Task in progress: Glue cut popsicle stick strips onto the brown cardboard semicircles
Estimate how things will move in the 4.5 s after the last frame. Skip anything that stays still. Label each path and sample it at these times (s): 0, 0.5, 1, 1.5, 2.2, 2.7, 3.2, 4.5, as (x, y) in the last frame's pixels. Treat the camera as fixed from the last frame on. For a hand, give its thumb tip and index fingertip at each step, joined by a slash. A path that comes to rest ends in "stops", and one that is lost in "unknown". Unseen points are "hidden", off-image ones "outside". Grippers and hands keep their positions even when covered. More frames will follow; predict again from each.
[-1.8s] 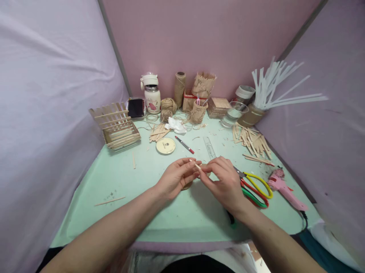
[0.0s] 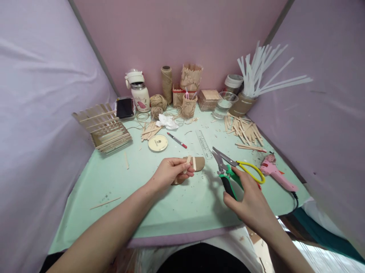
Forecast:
green and black pruning shears: (228, 176) (208, 185) (205, 188) (202, 189) (206, 192) (225, 212) (222, 210) (224, 203)
short cut popsicle stick strip: (188, 161) (191, 163) (190, 163) (189, 164) (193, 171) (203, 188) stops
left hand: (194, 163)/(192, 166) (195, 166)/(196, 169) (199, 168)/(197, 172) (198, 170)/(196, 174) (201, 175)/(198, 181) (209, 191)/(205, 195) (206, 192)/(205, 196) (207, 189)/(205, 193)
right hand: (226, 189)/(229, 167) (211, 201)/(202, 178) (208, 202)/(198, 179) (207, 202)/(197, 185) (211, 210)/(207, 201) (236, 239)/(218, 216) (236, 236)/(217, 217) (231, 226)/(224, 214)

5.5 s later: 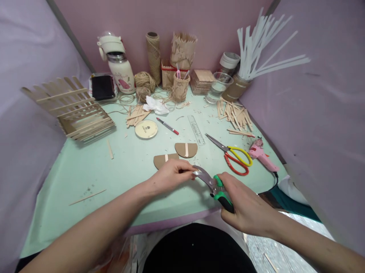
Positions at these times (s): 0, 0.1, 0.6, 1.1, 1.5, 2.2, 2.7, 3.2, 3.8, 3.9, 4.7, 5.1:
green and black pruning shears: (218, 191) (218, 191) (219, 194) (221, 193) (215, 186) (212, 188) (212, 189) (213, 190) (214, 190) (214, 190) (215, 184) (203, 184)
short cut popsicle stick strip: (193, 173) (193, 173) (194, 175) (197, 174) (193, 166) (191, 166) (191, 167) (191, 168) (192, 167) (192, 167) (193, 160) (190, 159)
left hand: (195, 175)/(204, 176) (196, 175)/(204, 175) (195, 177)/(199, 181) (199, 176)/(198, 182) (198, 167)/(195, 171) (191, 169)/(198, 169) (192, 169)/(199, 171) (194, 171)/(198, 176) (194, 170)/(199, 174) (194, 171)/(198, 175) (196, 162)/(197, 165) (193, 162)/(195, 164)
right hand: (225, 207)/(217, 192) (224, 207)/(217, 192) (227, 210)/(220, 198) (224, 207)/(220, 196) (216, 202)/(210, 187) (215, 199)/(212, 186) (215, 200)/(213, 187) (215, 201)/(214, 192) (217, 202)/(214, 191) (217, 202)/(215, 192) (213, 194)/(210, 182) (202, 193)/(201, 181)

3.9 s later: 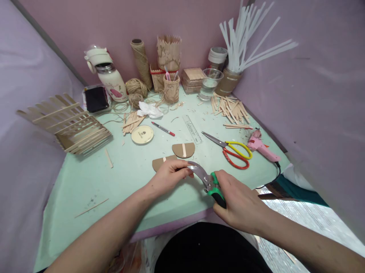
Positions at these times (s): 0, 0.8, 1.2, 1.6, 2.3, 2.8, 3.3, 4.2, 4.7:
green and black pruning shears: (214, 188) (214, 181) (202, 183) (202, 184) (203, 185) (208, 177) (204, 181) (196, 178) (196, 178)
short cut popsicle stick strip: (190, 168) (190, 161) (186, 160) (186, 160) (186, 162) (187, 158) (186, 156) (183, 155) (183, 155)
left hand: (192, 171)/(197, 175) (193, 162)/(194, 165) (190, 163)/(192, 164) (191, 164)/(193, 167) (189, 166)/(192, 171) (192, 159)/(192, 161) (193, 159)/(191, 158) (189, 158)/(188, 159) (189, 160)/(190, 159)
right hand: (219, 200)/(215, 190) (213, 192)/(209, 180) (203, 192)/(200, 181) (203, 193)/(201, 183) (207, 197)/(206, 188) (209, 190)/(206, 181) (203, 193)/(199, 179) (195, 187)/(196, 178) (196, 187)/(197, 178)

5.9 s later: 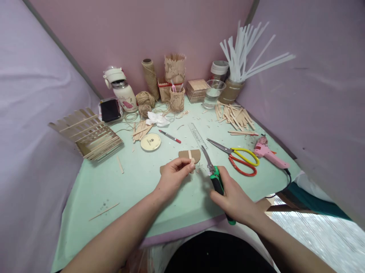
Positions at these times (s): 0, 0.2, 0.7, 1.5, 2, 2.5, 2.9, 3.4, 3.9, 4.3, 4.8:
green and black pruning shears: (216, 177) (218, 174) (222, 167) (217, 165) stops
short cut popsicle stick strip: (192, 162) (192, 162) (194, 163) (193, 168) (184, 168) (186, 169) (188, 168) (188, 168) (198, 158) (195, 157) (194, 157)
left hand: (196, 163)/(195, 165) (196, 164)/(193, 166) (197, 163)/(196, 167) (194, 167)/(197, 171) (182, 162)/(181, 161) (176, 164)/(181, 167) (183, 179)/(183, 162) (178, 174)/(182, 159) stops
right hand: (214, 190)/(211, 179) (215, 183)/(214, 174) (211, 166)/(209, 153) (195, 168)/(190, 167) (185, 171)/(186, 173) (191, 173)/(192, 180) (193, 173)/(192, 178) (194, 172)/(193, 178) (201, 163)/(202, 169) (195, 161)/(201, 167) (199, 161)/(191, 145)

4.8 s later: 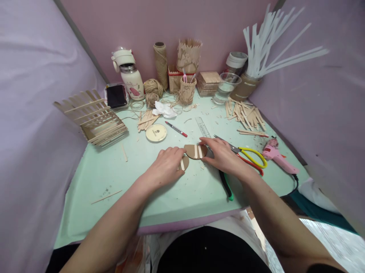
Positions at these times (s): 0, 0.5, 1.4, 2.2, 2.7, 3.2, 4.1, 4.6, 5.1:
short cut popsicle stick strip: (200, 152) (200, 152) (202, 153) (191, 168) (186, 159) (186, 159) (183, 150) (182, 151) (183, 153)
full-length popsicle stick: hidden hidden hidden hidden (250, 119) (236, 125) (198, 141) (191, 157) (191, 159)
left hand: (180, 167)/(187, 156) (181, 168)/(187, 156) (187, 166)/(189, 150) (200, 156)/(193, 165) (195, 149)/(186, 158) (196, 147)/(187, 157) (185, 140)/(183, 148) (184, 144)/(184, 145) (186, 149)/(190, 146)
right hand: (205, 157)/(198, 140) (204, 157)/(198, 140) (205, 159)/(203, 142) (194, 175)/(191, 154) (247, 127)/(248, 128) unknown

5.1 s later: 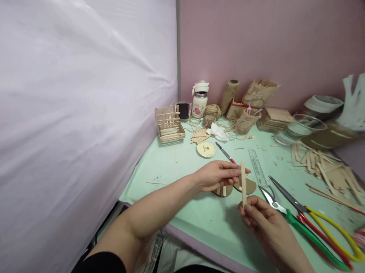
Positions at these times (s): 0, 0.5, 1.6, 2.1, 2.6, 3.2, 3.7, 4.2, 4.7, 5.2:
short cut popsicle stick strip: (239, 176) (241, 172) (240, 172) (235, 171) (252, 181) (250, 182) (253, 190) (250, 204) (250, 203) (247, 176)
full-length popsicle stick: (244, 185) (242, 184) (243, 180) (237, 175) (254, 186) (253, 187) (257, 195) (253, 206) (253, 205) (256, 171)
left hand: (245, 172)/(247, 172) (246, 168)/(246, 170) (244, 164)/(240, 166) (239, 165)/(235, 166) (245, 176)/(249, 168) (247, 178)/(249, 175) (252, 192)/(254, 189) (250, 206)/(255, 210) (245, 202)/(250, 211) (249, 179)/(243, 184)
right hand: (241, 201)/(244, 211) (241, 197)/(245, 207) (244, 186)/(249, 182) (239, 175)/(238, 182) (252, 187)/(256, 197) (250, 186)/(251, 195) (260, 197)/(262, 207) (256, 204)/(258, 214) (255, 206)/(254, 207) (263, 222)/(297, 206)

